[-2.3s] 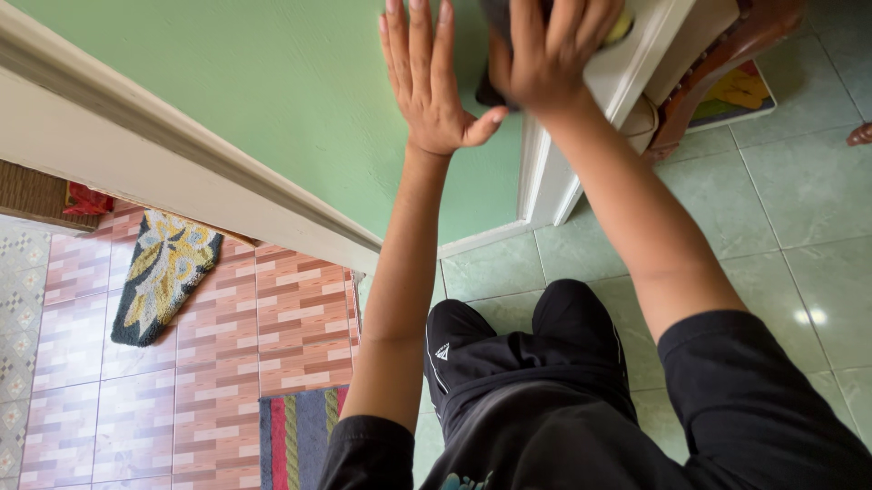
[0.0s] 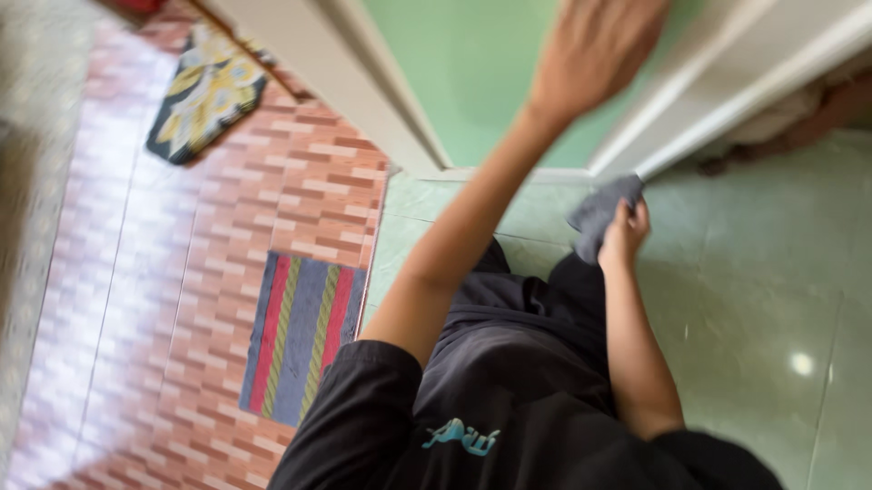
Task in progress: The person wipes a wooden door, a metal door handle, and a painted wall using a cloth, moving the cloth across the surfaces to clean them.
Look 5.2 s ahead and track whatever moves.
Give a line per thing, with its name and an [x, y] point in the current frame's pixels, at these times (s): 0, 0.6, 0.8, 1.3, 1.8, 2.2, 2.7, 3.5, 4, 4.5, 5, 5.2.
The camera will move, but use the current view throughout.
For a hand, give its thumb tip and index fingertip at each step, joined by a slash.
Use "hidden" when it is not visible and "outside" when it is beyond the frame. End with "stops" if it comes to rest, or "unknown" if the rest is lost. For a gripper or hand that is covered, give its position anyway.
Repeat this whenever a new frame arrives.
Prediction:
grey and yellow-green cloth: [604, 215] [596, 246] [597, 248] [606, 264] [626, 225] [601, 200] [629, 189] [700, 146] [706, 89] [639, 172] [558, 200] [544, 205]
right hand: [621, 201]/[628, 188] [620, 239]/[623, 216] [612, 252]/[621, 227] [638, 278]/[629, 254] [655, 226]/[641, 208] [629, 190]/[626, 176] [645, 183]/[642, 182] [696, 140]/[751, 133] [715, 86]/[758, 70] [632, 175]/[644, 172] [567, 193]/[573, 195] [553, 198]/[553, 202]

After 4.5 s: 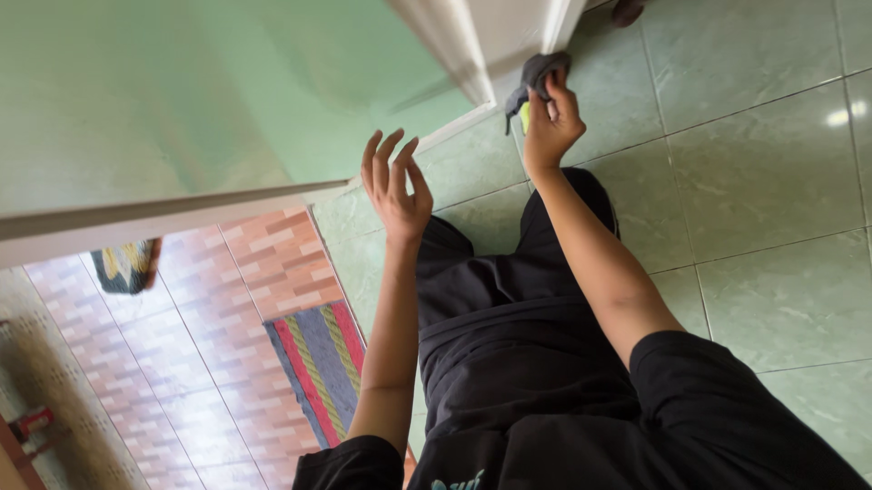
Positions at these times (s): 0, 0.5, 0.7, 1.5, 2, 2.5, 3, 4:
grey and yellow-green cloth: [535, 82] [484, 140] [475, 151] [495, 128] [477, 143] [483, 83] outside outside
left hand: [406, 160]/[413, 141] [410, 202]/[414, 191] [408, 208]/[412, 198] [426, 204]/[430, 195] [426, 211]/[431, 202] [431, 194]/[439, 180] [433, 176]/[444, 163] outside
right hand: [532, 88]/[541, 80] [488, 129]/[496, 126] [478, 141]/[481, 142] [506, 113]/[513, 108] [494, 122]/[493, 124] [485, 33]/[508, 27] outside unknown

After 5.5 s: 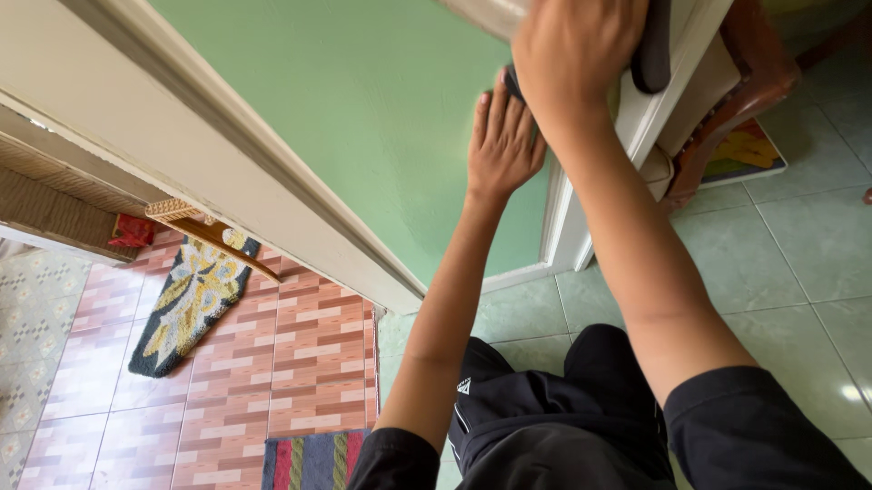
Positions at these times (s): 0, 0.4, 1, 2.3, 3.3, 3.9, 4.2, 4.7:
grey and yellow-green cloth: hidden [575, 104] hidden [594, 149] [558, 223] [580, 351] [606, 360] [566, 333]
left hand: [542, 120]/[531, 83] [517, 164]/[513, 130] [519, 184]/[506, 167] [512, 188]/[500, 161] [513, 195]/[503, 166] [534, 307]/[542, 294] [552, 349]/[552, 369] [542, 341]/[538, 334]

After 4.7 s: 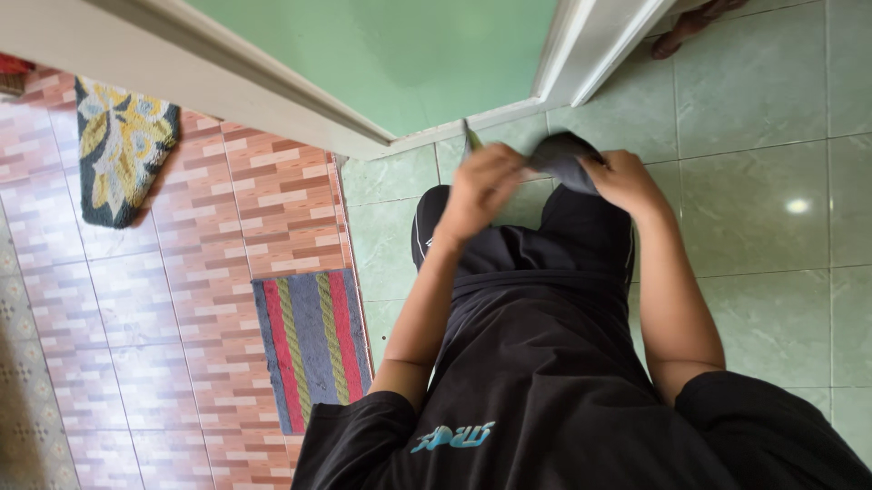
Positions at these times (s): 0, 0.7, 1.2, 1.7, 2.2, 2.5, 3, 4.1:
grey and yellow-green cloth: [552, 157] [512, 181] [396, 153] [365, 138] [420, 27] [436, 117] [503, 17] outside
left hand: [524, 175]/[519, 167] [483, 182]/[499, 190] [381, 161]/[394, 145] [367, 147]/[375, 133] [422, 56]/[406, 33] [446, 130]/[437, 120] [517, 47]/[502, 13] outside
right hand: [578, 160]/[584, 164] [530, 164]/[504, 165] [474, 161]/[463, 157] [445, 154]/[433, 149] [502, 137]/[488, 127] [535, 137]/[520, 129] [568, 93]/[574, 71] outside

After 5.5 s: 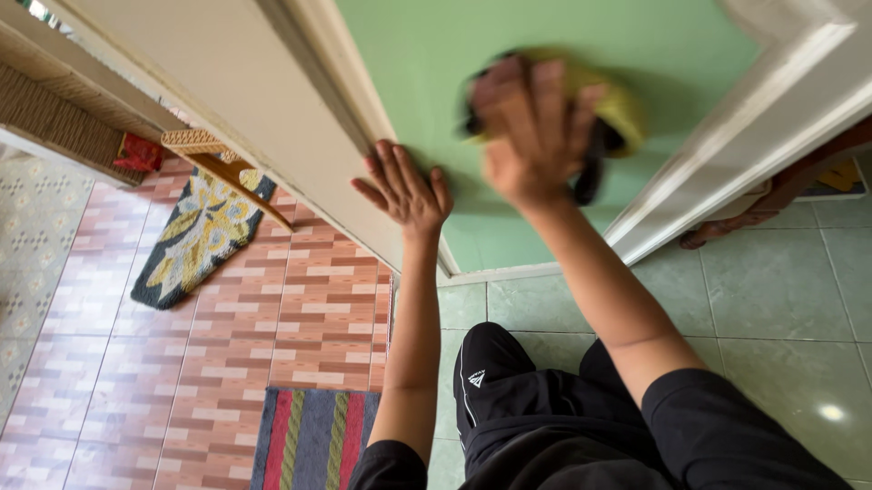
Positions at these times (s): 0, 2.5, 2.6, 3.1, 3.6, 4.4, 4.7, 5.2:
grey and yellow-green cloth: [559, 116] outside outside outside outside [717, 284] [845, 484] [781, 485]
left hand: [432, 168]/[393, 146] outside outside outside outside [551, 240]/[560, 219] [537, 303]/[542, 290] [543, 330]/[547, 317]
right hand: [494, 126]/[493, 84] outside outside outside outside [779, 277]/[768, 267] outside outside

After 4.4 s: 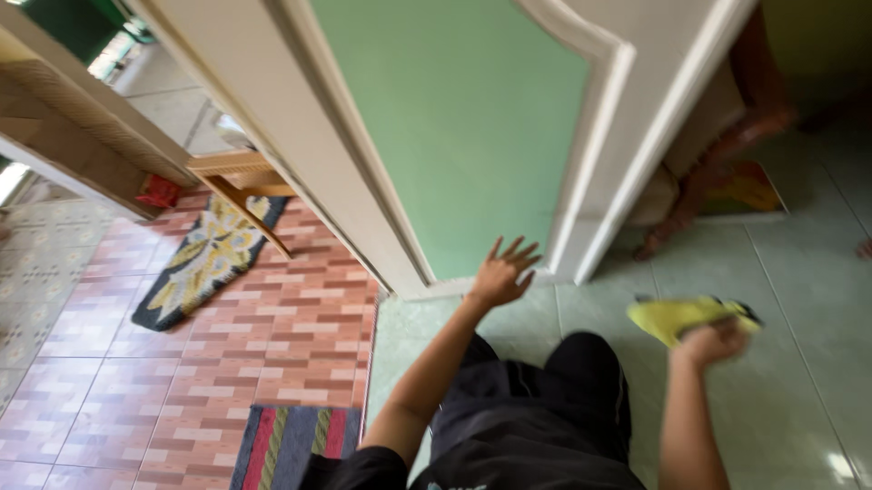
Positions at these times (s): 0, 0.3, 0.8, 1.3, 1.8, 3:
grey and yellow-green cloth: [688, 318] outside outside outside outside [811, 357]
white wooden door with green panels: [463, 122] [463, 122] [463, 122] [463, 122] [463, 122] [331, 130]
left hand: [531, 272]/[539, 253] [517, 330]/[522, 318] [518, 350]/[522, 337] [552, 286]/[562, 258] outside [421, 203]/[332, 171]
right hand: [742, 310]/[733, 302] outside outside outside outside [864, 289]/[833, 307]

